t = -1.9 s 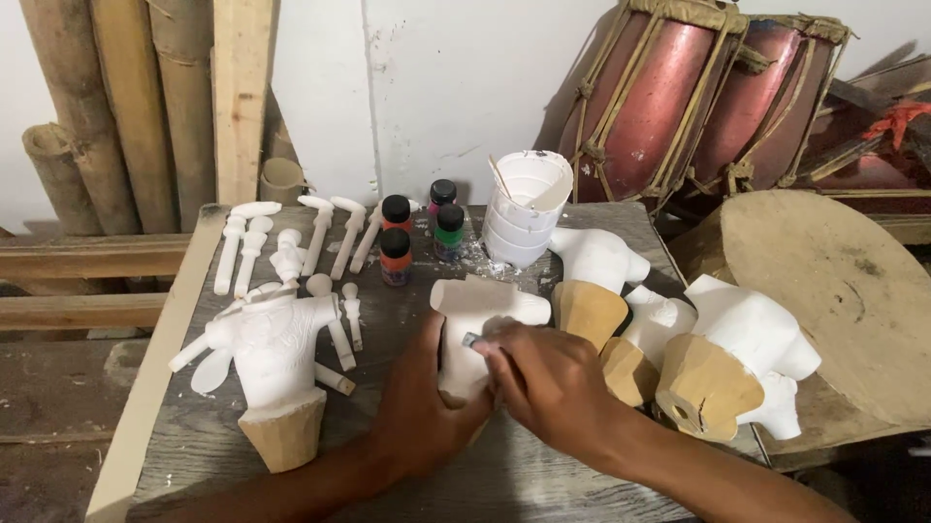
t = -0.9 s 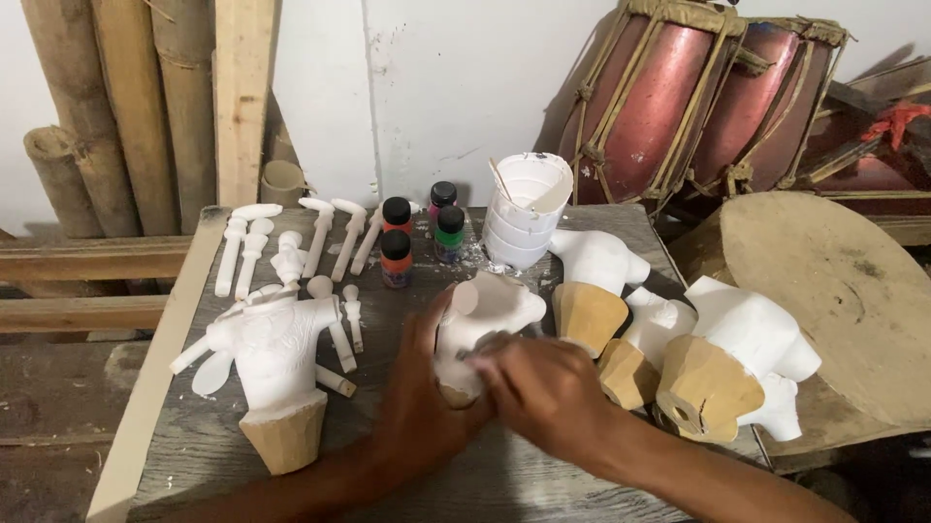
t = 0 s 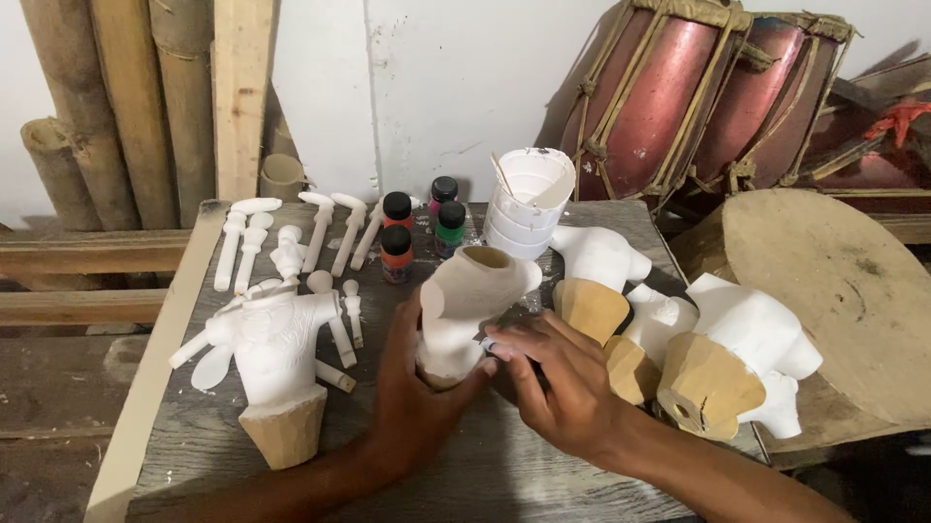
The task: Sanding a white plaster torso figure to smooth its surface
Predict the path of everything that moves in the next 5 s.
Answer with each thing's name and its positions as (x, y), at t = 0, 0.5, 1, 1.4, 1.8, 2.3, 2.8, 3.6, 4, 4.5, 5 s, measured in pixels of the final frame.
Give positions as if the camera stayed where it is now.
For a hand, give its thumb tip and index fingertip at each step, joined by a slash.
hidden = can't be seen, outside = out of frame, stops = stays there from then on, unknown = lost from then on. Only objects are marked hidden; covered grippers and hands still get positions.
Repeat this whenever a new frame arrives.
white torso figure with hollow neck: (465, 308) (450, 299) (444, 313) (447, 317) (452, 315) (460, 313) (454, 309) (450, 303) (454, 300) (445, 291) (440, 283)
left hand: (489, 361)/(437, 286) (482, 349)/(433, 286) (483, 355)/(426, 303) (476, 356)/(427, 292) (474, 358)/(435, 292) (476, 357)/(436, 297) (470, 347)/(434, 291) (475, 353)/(433, 294) (476, 340)/(439, 296) (466, 336)/(435, 294) (462, 328)/(431, 287)
right hand: (509, 354)/(500, 336) (507, 337)/(497, 325) (481, 342)/(484, 328) (479, 335)/(488, 341) (482, 335)/(489, 347) (487, 341)/(487, 345) (485, 333)/(486, 347) (478, 341)/(478, 346) (484, 335)/(487, 341) (484, 329)/(485, 336) (487, 329)/(491, 334)

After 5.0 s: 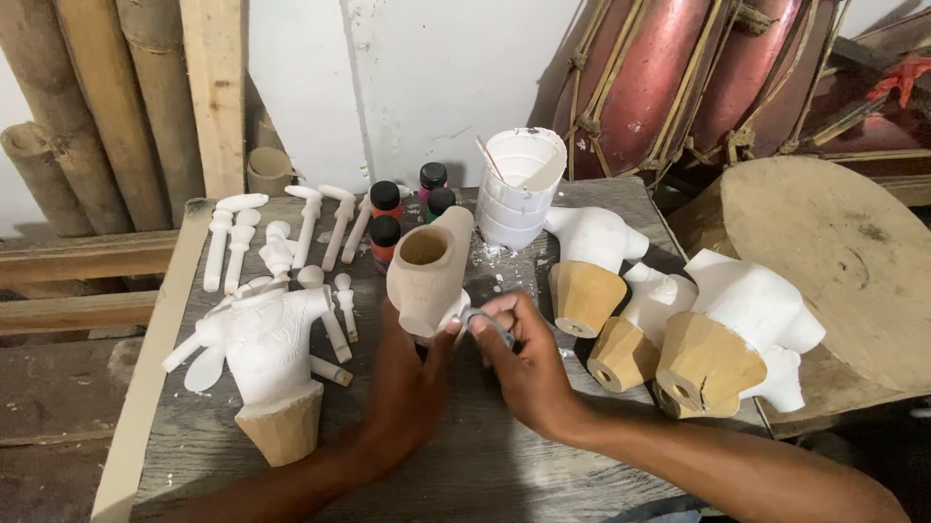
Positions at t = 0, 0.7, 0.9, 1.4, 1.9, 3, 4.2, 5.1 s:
white torso figure with hollow neck: (428, 276) (427, 275) (437, 279) (435, 286) (415, 280) (413, 293) stops
small gray sandpaper piece: (487, 324) (469, 314) (475, 319) (488, 314) (473, 332) (468, 337) (477, 338) (462, 346)
left hand: (451, 321)/(418, 280) (449, 318)/(423, 279) (457, 322)/(424, 281) (456, 332)/(415, 277) (440, 333)/(407, 283) (435, 341)/(416, 285) (436, 341)/(400, 285) (433, 346)/(400, 284)
right hand: (478, 321)/(482, 325) (470, 317)/(472, 310) (466, 318)/(471, 328) (473, 320)/(481, 321) (465, 338)/(452, 313) (463, 340)/(463, 338) (461, 347)/(463, 352) (459, 356)/(457, 358)

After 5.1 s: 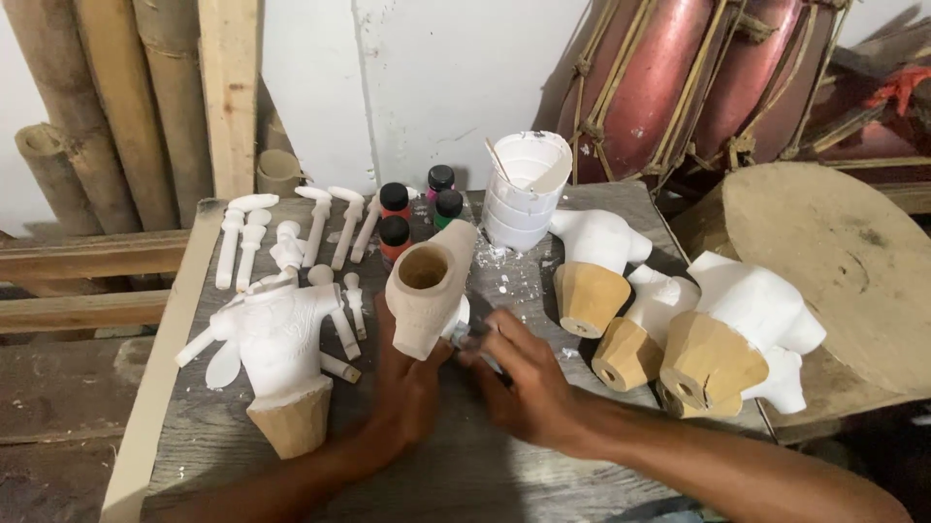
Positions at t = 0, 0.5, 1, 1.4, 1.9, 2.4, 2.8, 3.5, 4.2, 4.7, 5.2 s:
small gray sandpaper piece: (473, 340) (487, 350) (486, 352) (492, 338) (489, 336) (486, 335) (485, 333) (487, 329) (485, 325) (489, 323) (487, 337)
left hand: (444, 340)/(412, 281) (446, 340)/(412, 276) (449, 338)/(413, 272) (450, 343)/(417, 280) (451, 336)/(414, 274) (450, 335)/(414, 273) (451, 339)/(421, 279) (451, 339)/(418, 276) (456, 336)/(415, 278) (464, 340)/(425, 276) (473, 330)/(428, 280)
right hand: (470, 350)/(468, 351) (473, 348)/(472, 349) (473, 350)/(469, 353) (473, 342)/(473, 344) (476, 345)/(477, 350) (476, 345)/(476, 345) (495, 363)/(475, 341) (482, 344)/(477, 338) (480, 339)/(476, 341) (483, 328)/(483, 331) (481, 342)/(481, 350)

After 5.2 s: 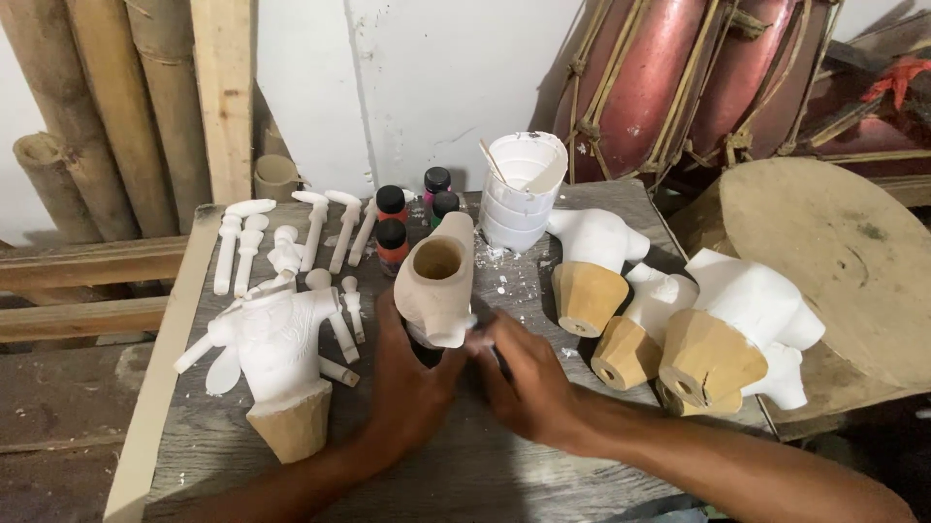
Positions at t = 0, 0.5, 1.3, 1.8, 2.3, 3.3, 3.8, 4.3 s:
small gray sandpaper piece: (483, 338) (477, 341) (475, 329) (478, 323) (478, 319) (480, 322) (486, 326) (480, 319)
right hand: (477, 344)/(478, 351) (485, 352)/(478, 354) (477, 348)/(474, 352) (483, 345)/(479, 348) (484, 348)/(480, 344) (481, 347)/(481, 343) (484, 329)/(487, 301) (476, 320)/(479, 345)

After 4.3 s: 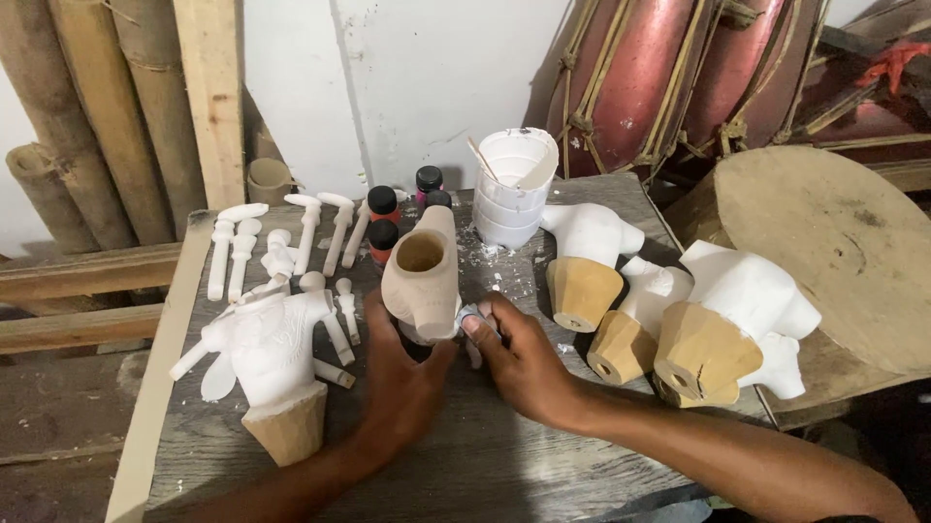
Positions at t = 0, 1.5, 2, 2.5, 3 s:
white torso figure with hollow neck: (423, 279) (432, 277) (440, 275) stops
small gray sandpaper piece: (471, 318) (488, 320) (498, 318) (498, 320) (485, 329)
right hand: (466, 320)/(471, 344) (477, 314)/(478, 325) (478, 308)/(461, 302) (481, 310)/(469, 313) (469, 322)/(474, 339)

